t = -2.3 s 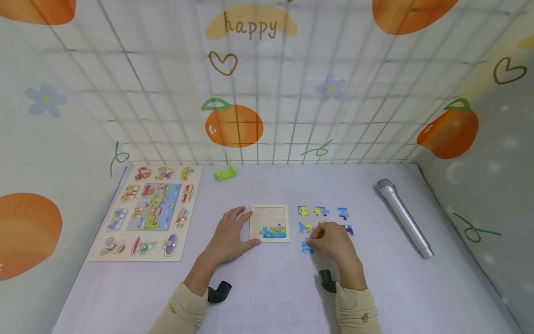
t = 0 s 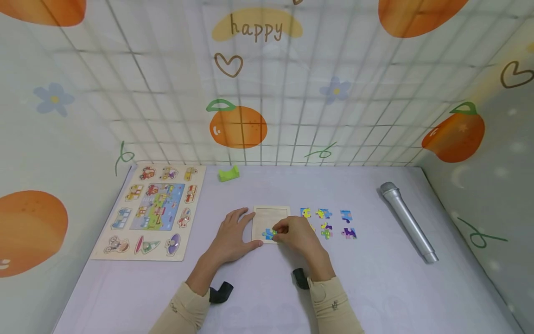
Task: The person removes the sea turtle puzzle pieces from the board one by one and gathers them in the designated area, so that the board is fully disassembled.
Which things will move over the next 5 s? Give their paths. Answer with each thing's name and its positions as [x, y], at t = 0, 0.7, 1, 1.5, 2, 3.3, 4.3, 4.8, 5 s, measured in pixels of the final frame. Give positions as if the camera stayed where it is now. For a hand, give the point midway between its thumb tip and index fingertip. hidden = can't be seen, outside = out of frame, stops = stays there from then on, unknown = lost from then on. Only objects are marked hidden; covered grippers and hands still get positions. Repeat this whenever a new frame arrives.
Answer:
blue and green jigsaw piece: [270, 234] [271, 234] [272, 234] [273, 234] [279, 235] [326, 250] [328, 248] stops
right hand: [272, 235] [273, 236] [274, 232] [273, 232] [283, 232] [329, 247] [331, 246] [330, 241] [320, 233]

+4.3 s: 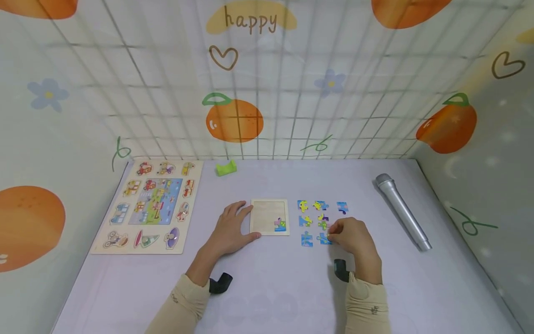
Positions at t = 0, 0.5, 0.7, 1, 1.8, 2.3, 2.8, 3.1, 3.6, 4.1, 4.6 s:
pink and blue corner jigsaw piece: [280, 225] [280, 225] [280, 225] [280, 225] [279, 225] [280, 225] [279, 224] [279, 226] [280, 226] [279, 226] [294, 228]
right hand: [328, 237] [326, 233] [316, 225] [291, 221] [275, 224] [276, 225] [276, 224] [276, 222] [278, 220] [279, 220] [293, 222]

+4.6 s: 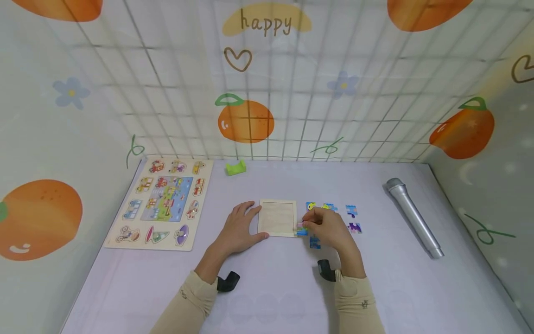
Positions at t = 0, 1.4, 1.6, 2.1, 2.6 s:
pink and blue corner jigsaw piece: [302, 229] [358, 245] stops
right hand: [301, 223] [355, 239] stops

